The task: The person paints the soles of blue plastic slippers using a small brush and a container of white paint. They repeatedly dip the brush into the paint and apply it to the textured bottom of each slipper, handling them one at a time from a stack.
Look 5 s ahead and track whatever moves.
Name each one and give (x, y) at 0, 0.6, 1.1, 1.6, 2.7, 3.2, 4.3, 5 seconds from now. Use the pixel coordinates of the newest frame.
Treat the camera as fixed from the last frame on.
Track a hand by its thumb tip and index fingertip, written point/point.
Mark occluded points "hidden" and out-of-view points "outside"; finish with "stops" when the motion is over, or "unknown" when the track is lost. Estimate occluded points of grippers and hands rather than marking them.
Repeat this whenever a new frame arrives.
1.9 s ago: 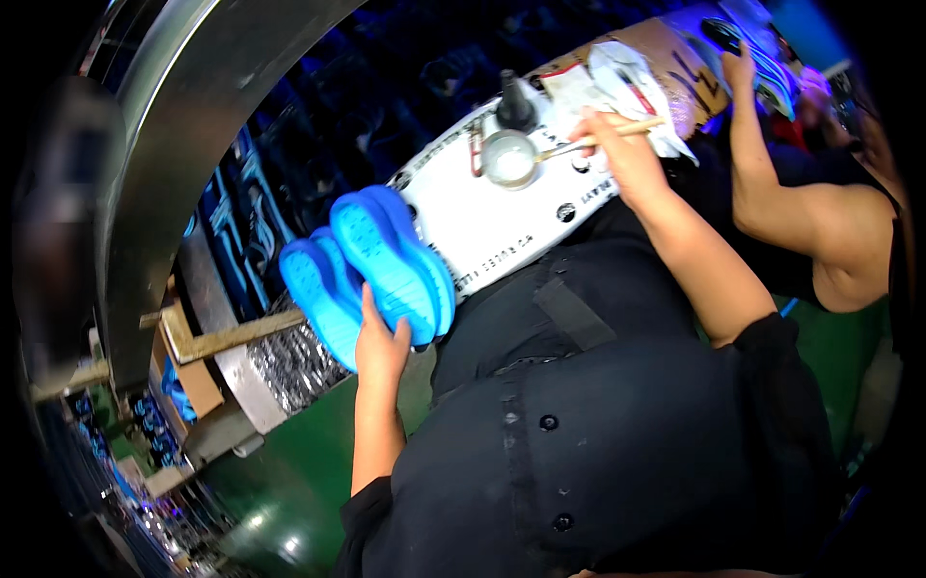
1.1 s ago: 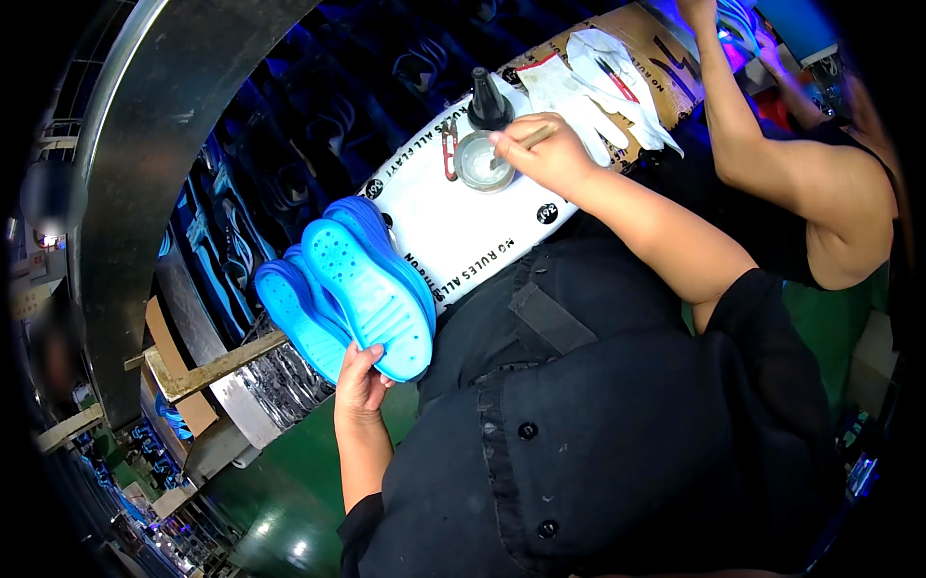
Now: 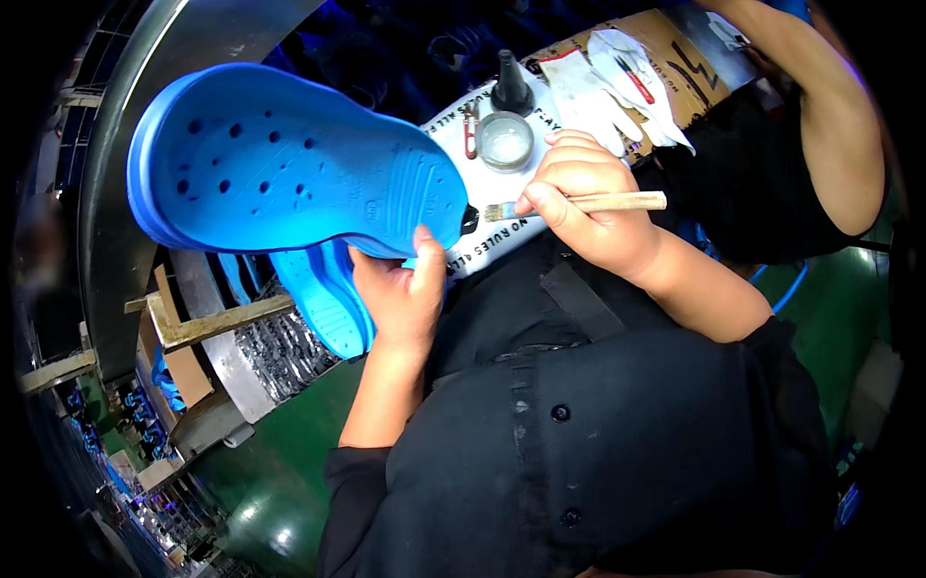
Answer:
small wooden-handled brush: (576, 205) (551, 222) (594, 205) (593, 201) (575, 229) (645, 174) (625, 153) (533, 129)
blue slipper sole: (304, 166) (299, 183) (317, 167) (330, 147) (333, 144) (353, 122) hidden hidden
left hand: (424, 231)/(383, 207) (428, 233)/(390, 211) (450, 218)/(410, 196) (463, 206)/(423, 179) (449, 234)/(413, 204) (430, 279)/(398, 162) (304, 321)/(286, 314) (335, 341)/(336, 319)
right hand: (524, 201)/(532, 207) (510, 222)/(521, 220) (544, 204)/(555, 208) (556, 185)/(553, 205) (534, 217)/(540, 224) (620, 153)/(606, 178) (628, 129)/(594, 150) (514, 121)/(524, 131)

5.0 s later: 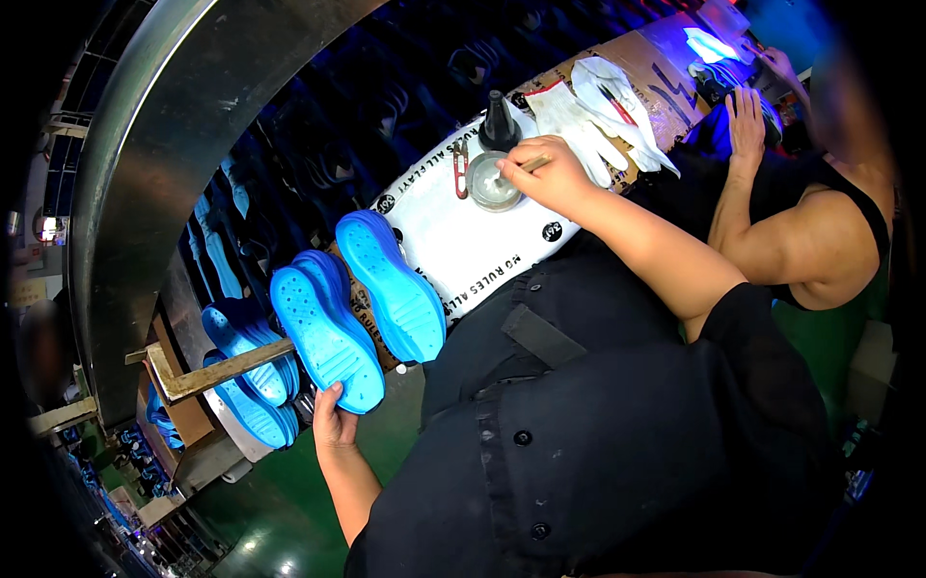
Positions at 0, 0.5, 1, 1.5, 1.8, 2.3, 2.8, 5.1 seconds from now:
small wooden-handled brush: (522, 169) (547, 152) (582, 245) (582, 240) (572, 245) (573, 262) (561, 263) (618, 226)
blue slipper sole: (326, 338) (335, 337) (341, 216) (343, 196) (352, 206) (339, 214) (327, 218) hidden
left hand: (337, 384)/(336, 362) (362, 367)/(360, 345) (421, 272)/(390, 251) (446, 273)/(436, 260) (449, 280)/(439, 269) (448, 277)/(435, 266) (444, 273)/(429, 256) unknown
right hand: (504, 162)/(514, 171) (531, 134)/(526, 155) (564, 226)/(549, 240) (554, 231)/(556, 241) (543, 237)/(547, 243) (538, 266)/(547, 263) (528, 263)/(538, 261) (603, 208)/(588, 228)

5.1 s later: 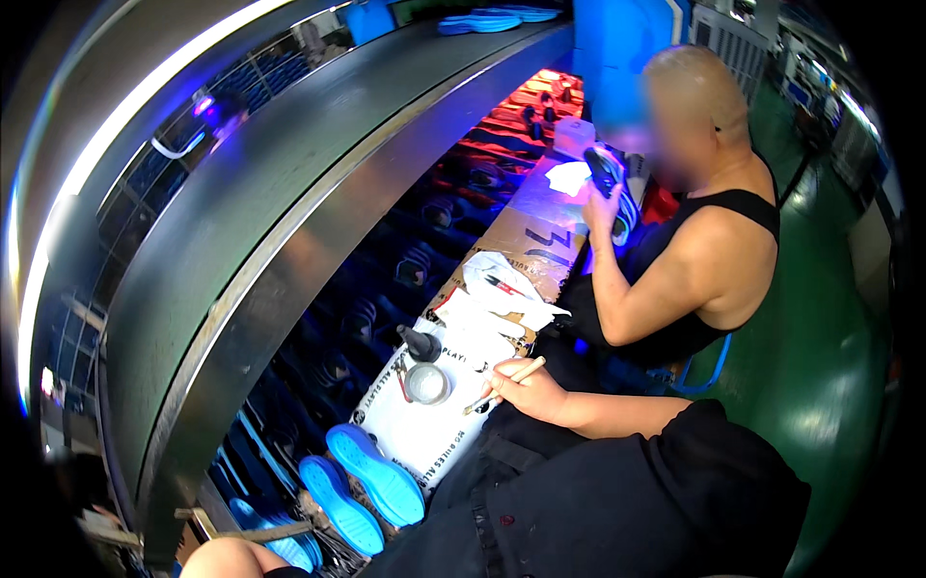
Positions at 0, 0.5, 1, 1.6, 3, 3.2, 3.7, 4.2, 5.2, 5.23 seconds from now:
small wooden-handled brush: (505, 384) (516, 354) (482, 345) (443, 361) (457, 417) (453, 422) (461, 423) (457, 419) (540, 343) (543, 341)
blue slipper sole: (376, 474) (376, 474) (375, 474) (365, 472) (313, 426) (314, 423) (308, 428) (310, 429) (485, 38) (485, 38)
right hand: (487, 378)/(485, 394) (492, 354)/(487, 370) (467, 337)/(466, 352) (425, 358)/(433, 366) (432, 422)/(441, 421) (429, 429)/(437, 427) (435, 429)/(446, 429) (430, 428)/(441, 428) (527, 330)/(519, 349) (530, 328)/(522, 348)

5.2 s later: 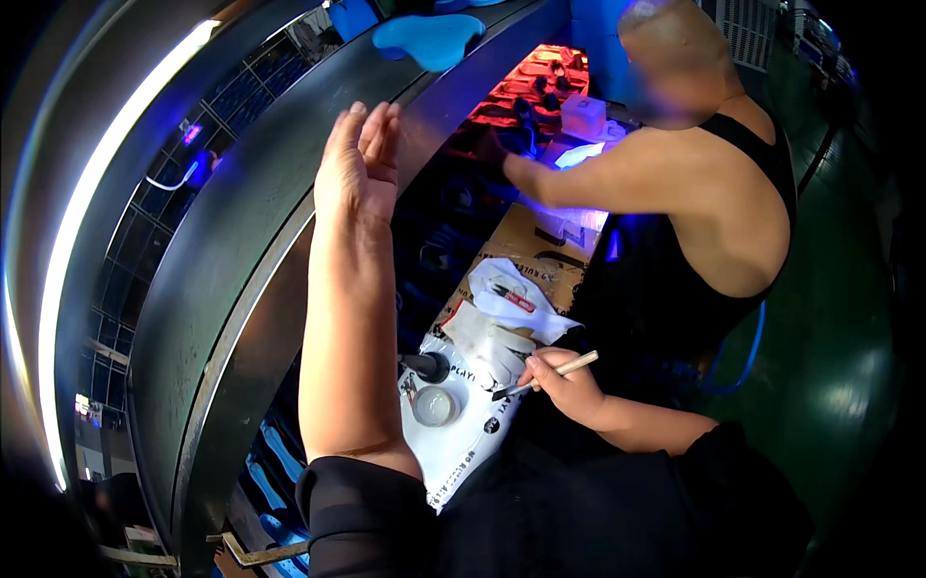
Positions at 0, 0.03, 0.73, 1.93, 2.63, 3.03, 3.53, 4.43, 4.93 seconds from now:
small wooden-handled brush: (546, 376) (549, 372) (487, 402) (495, 407) (462, 454) (465, 453) (462, 467) (482, 439) (543, 379)
blue slipper sole: hidden hidden (361, 515) (344, 499) (322, 453) (324, 451) (320, 458) (301, 454) (404, 183)
left hand: (362, 115)/(365, 115) (368, 114)/(368, 112) (369, 541)/(356, 543) (372, 516)/(372, 505) (397, 486)/(367, 471) (398, 488)/(364, 470) (400, 487)/(372, 475) (385, 488)/(361, 474) (359, 251)/(390, 225)
right hand: (530, 363)/(523, 381) (535, 360)/(527, 378) (470, 394)/(470, 413) (483, 385)/(481, 410) (436, 459)/(447, 458) (438, 462)/(450, 459) (439, 468)/(449, 469) (457, 433)/(468, 442) (529, 368)/(526, 386)

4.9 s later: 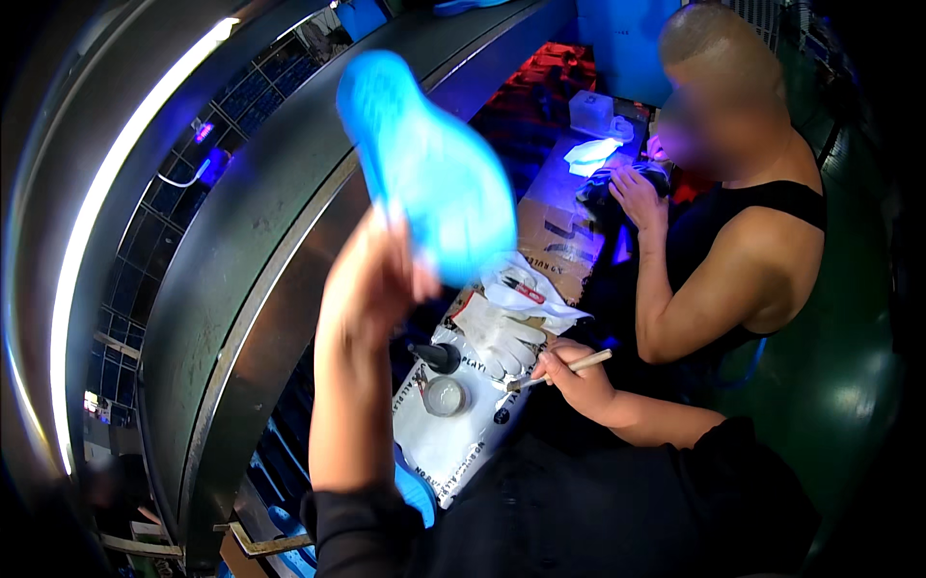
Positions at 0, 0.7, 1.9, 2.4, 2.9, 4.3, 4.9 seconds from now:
small wooden-handled brush: (558, 370) (548, 363) (471, 372) (469, 441) (465, 444) stops
blue slipper sole: (427, 171) (473, 13) hidden hidden hidden hidden hidden
blue slipper sole: (414, 491) (414, 491) (368, 475) (321, 459) (320, 459) (319, 458) (321, 451)
left hand: (383, 235)/(413, 210) (393, 482)/(375, 467) (404, 493)/(412, 484) (408, 464)/(385, 454) (410, 466)/(389, 458) stops
right hand: (545, 358)/(541, 377) (538, 348)/(528, 369) (452, 371)/(460, 379) (450, 434)/(458, 442) (442, 446)/(454, 447) stops

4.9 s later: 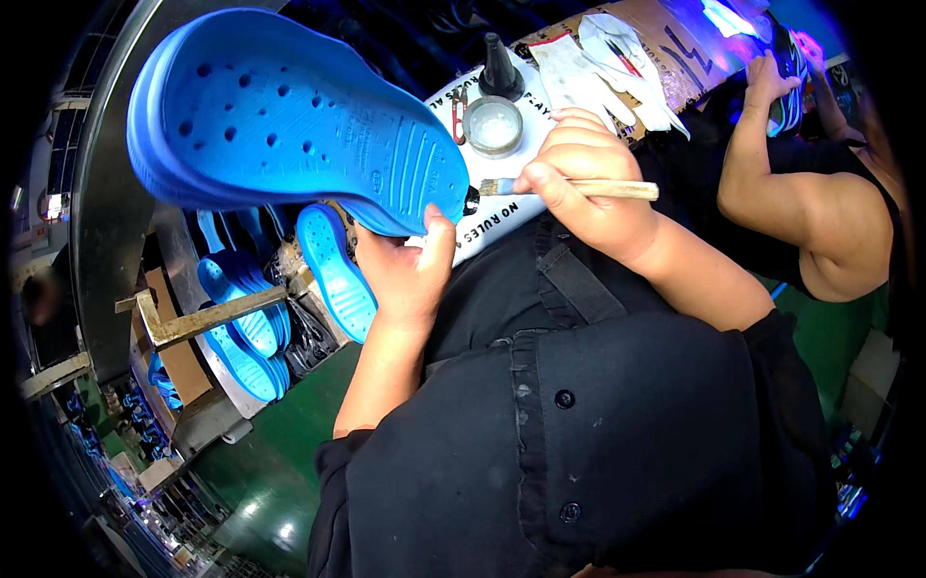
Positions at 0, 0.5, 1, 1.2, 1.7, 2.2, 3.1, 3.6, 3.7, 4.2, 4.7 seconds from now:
small wooden-handled brush: (569, 188) (608, 176) (518, 241) (505, 239) (517, 220) (599, 191) (686, 126) (661, 81) (652, 83) (612, 97) (517, 118)
blue slipper sole: (301, 127) (288, 151) (290, 168) (288, 166) (269, 197) (126, 210) hidden hidden hidden hidden hidden
blue slipper sole: (337, 272) (337, 272) (337, 272) (337, 272) (337, 272) (337, 272) (337, 272) (340, 269) (342, 262) (346, 250) (346, 255)
left hand: (436, 210)/(395, 183) (425, 210)/(375, 181) (416, 216)/(358, 192) (413, 215)/(361, 197) (419, 224)/(350, 207) (304, 266)/(257, 210) (373, 140)/(356, 117) (348, 311)/(320, 301) (347, 305)/(325, 298) (360, 295)/(339, 285) (371, 297)/(345, 298)
right hand: (526, 179)/(535, 187) (588, 148)/(572, 176) (487, 245)/(477, 222) (477, 238)/(473, 222) (483, 203)/(486, 192) (557, 172)/(562, 159) (644, 115)/(659, 94) (686, 49)/(639, 36) (685, 52)/(629, 41) (599, 70)/(583, 93) (495, 112)/(507, 117)

